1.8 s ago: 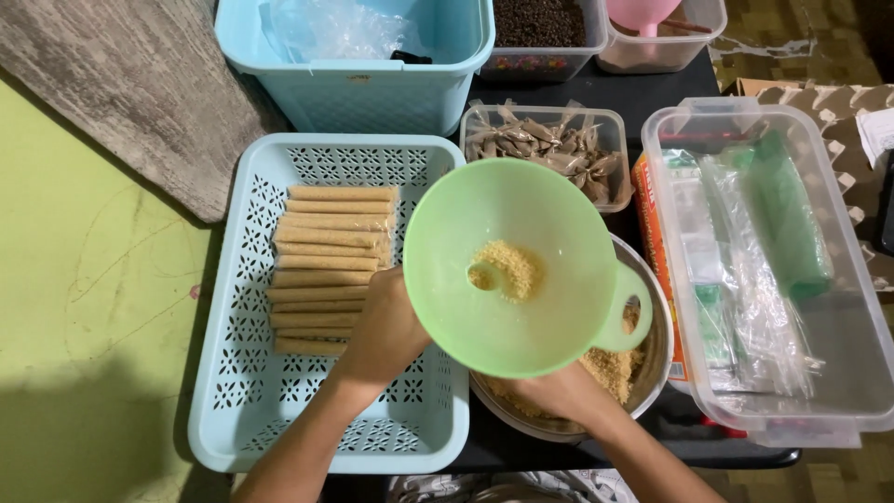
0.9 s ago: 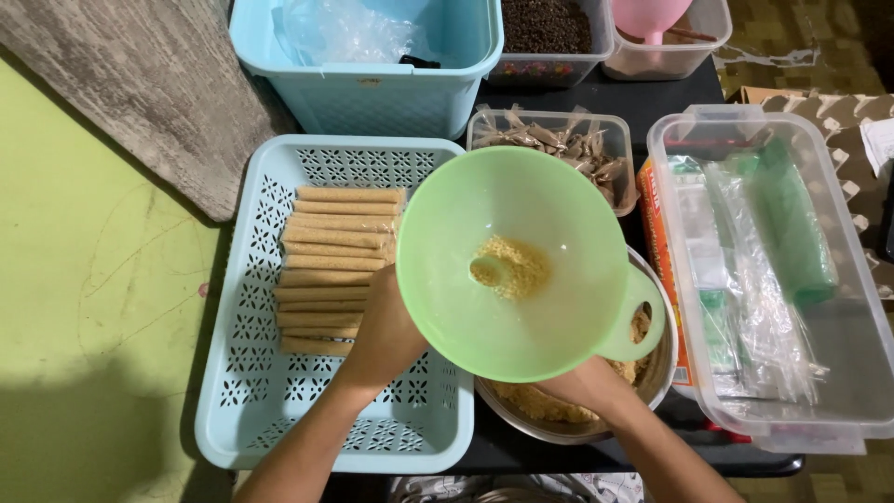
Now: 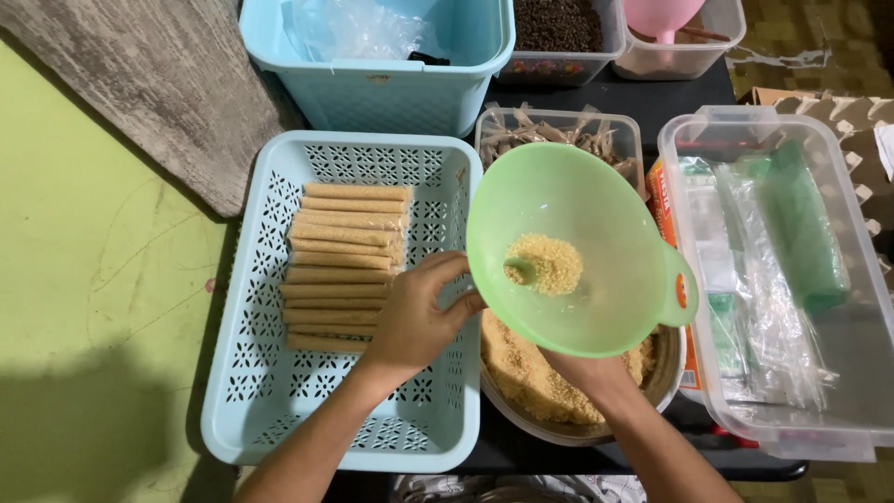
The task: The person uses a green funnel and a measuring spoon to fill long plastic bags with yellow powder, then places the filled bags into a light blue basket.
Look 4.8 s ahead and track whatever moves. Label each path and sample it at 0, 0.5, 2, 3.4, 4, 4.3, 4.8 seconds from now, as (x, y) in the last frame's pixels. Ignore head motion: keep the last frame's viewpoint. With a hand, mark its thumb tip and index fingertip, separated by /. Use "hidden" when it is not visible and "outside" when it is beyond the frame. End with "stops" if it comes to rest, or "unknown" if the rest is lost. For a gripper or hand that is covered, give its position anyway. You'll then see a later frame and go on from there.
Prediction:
green plastic funnel: (567, 253) (569, 276) (495, 262) (463, 158) (441, 153) (420, 147) (442, 161)
left hand: (491, 292)/(500, 262) (493, 295)/(499, 260) (481, 296)/(487, 267) (464, 276)/(473, 251) (454, 270)/(459, 238) (442, 270)/(446, 233) (452, 268)/(451, 229)
right hand: (549, 395)/(539, 373) (558, 390)/(549, 367) (501, 302)/(497, 273) (460, 324)/(458, 276) (456, 322)/(458, 304) (460, 322)/(451, 293) (448, 316)/(489, 207)

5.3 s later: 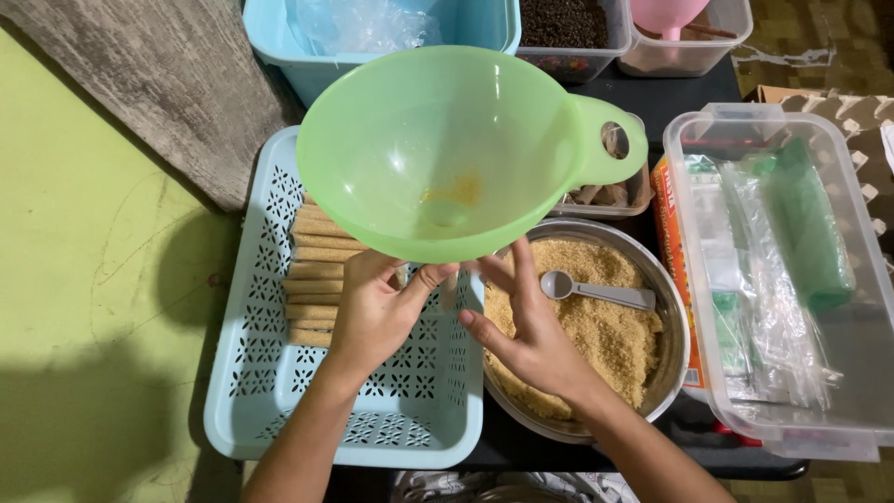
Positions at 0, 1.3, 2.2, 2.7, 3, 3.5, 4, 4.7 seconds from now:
green plastic funnel: (443, 155) (413, 139) (425, 142) (572, 237) (580, 270) (513, 302) (519, 277) (395, 158)
left hand: (453, 262)/(456, 224) (445, 264)/(451, 235) (451, 268)/(456, 238) (482, 290)/(481, 261) (489, 294)/(492, 270) (479, 302)/(484, 286) (479, 287)/(481, 282) (452, 265)/(447, 238)
right hand: (474, 323)/(515, 228) (447, 332)/(435, 262) (443, 340)/(440, 262) (561, 326)/(615, 291) (590, 341)/(579, 350) (521, 377)/(522, 384) (535, 362)/(521, 359) (450, 307)/(455, 248)

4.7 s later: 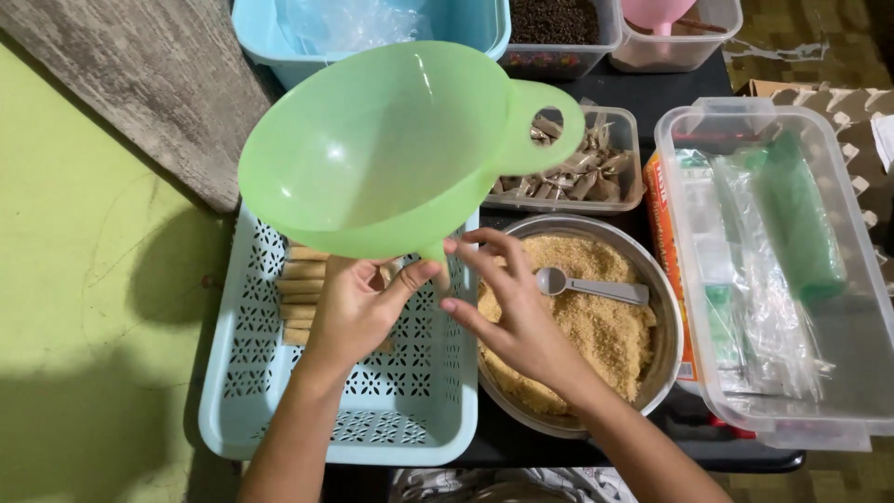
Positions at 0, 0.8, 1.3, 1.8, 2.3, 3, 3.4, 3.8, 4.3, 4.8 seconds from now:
green plastic funnel: (384, 154) (457, 172) (559, 212) (574, 219) (582, 252) (568, 279) (578, 273) stops
long clear plastic bag of yellow powder: (441, 278) hidden hidden hidden hidden hidden (464, 280) (469, 273) (458, 271) (456, 272)
left hand: (445, 262)/(440, 235) (456, 270)/(458, 242) (484, 303)/(483, 271) (491, 312)/(486, 284) (486, 301)/(488, 288) (480, 290)/(480, 278) (476, 279)/(464, 269) (483, 308)/(464, 222) (472, 302)/(471, 253) (438, 311)/(439, 327)
right hand: (445, 304)/(448, 245) (512, 272)/(572, 197) (631, 273)/(639, 255) (656, 267)/(670, 240) (648, 291)/(646, 267) (571, 285)/(555, 269) (463, 294)/(463, 270) (477, 280)/(470, 267) (477, 261)/(470, 255) (465, 244)/(461, 234)

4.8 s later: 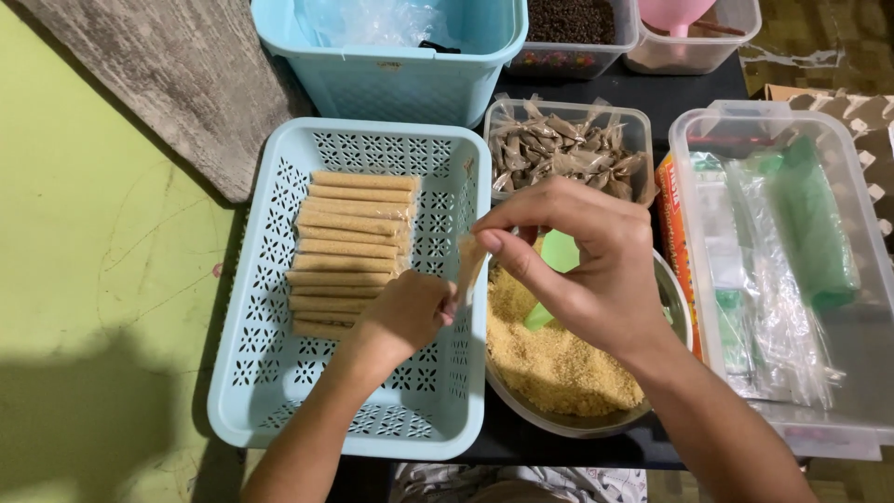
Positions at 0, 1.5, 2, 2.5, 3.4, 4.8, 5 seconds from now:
long clear plastic bag of yellow powder: (468, 268) (451, 269) (455, 281) (465, 274) (453, 273) (446, 265) (453, 261)
left hand: (446, 308)/(448, 324) (430, 337)/(443, 239) (439, 342)/(442, 247) (447, 332)/(443, 243) (450, 325)/(451, 245) (455, 318)/(447, 229) (456, 319)/(444, 231)
right hand: (482, 239)/(478, 229) (463, 320)/(441, 281) (473, 310)/(450, 288) (490, 301)/(472, 266) (471, 295)/(450, 273) (461, 299)/(442, 265) (474, 296)/(453, 261)

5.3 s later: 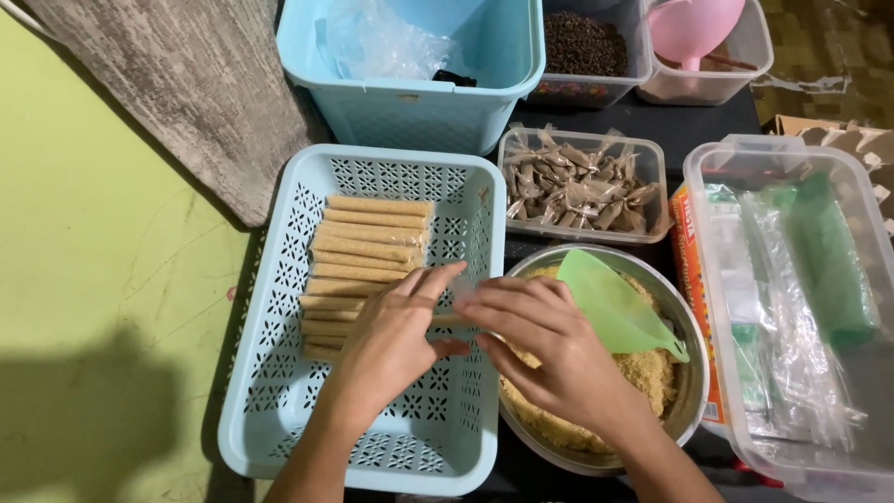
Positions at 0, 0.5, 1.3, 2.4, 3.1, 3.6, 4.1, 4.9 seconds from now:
long clear plastic bag of yellow powder: (458, 305) (464, 301) (476, 305) (478, 290) (470, 298) stops
left hand: (466, 350)/(465, 261) (470, 339)/(478, 273) (465, 348)/(448, 248) (462, 348)/(454, 255) stops
right hand: (482, 340)/(459, 308) (492, 331)/(470, 296) (511, 329)/(491, 303) (496, 327)/(476, 293) (490, 336)/(467, 307) (484, 336)/(469, 295) (474, 350)/(468, 289) (474, 353)/(459, 290)

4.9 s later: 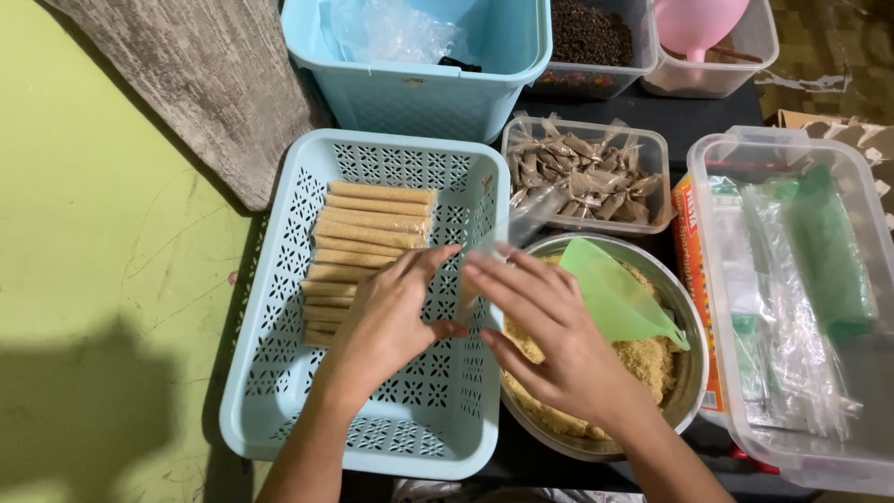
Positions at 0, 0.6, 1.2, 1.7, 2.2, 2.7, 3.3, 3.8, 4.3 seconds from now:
long clear plastic bag of yellow powder: (474, 279) (475, 267) (500, 282) (470, 286) (459, 290) (467, 281) (477, 291) (483, 280) (486, 274)
left hand: (460, 334)/(457, 244) (460, 333)/(455, 244) (468, 334)/(456, 244) (461, 333)/(456, 247) (458, 336)/(456, 253) (408, 331)/(461, 255) (474, 332)/(473, 262) (480, 309)/(486, 283) (469, 302)/(427, 202)
right hand: (479, 336)/(467, 273) (483, 330)/(464, 277) (510, 329)/(518, 272) (481, 350)/(458, 310) (478, 345)/(456, 306) (484, 346)/(462, 311) (501, 323)/(484, 277) (509, 317)/(491, 280) (514, 309)/(499, 265)

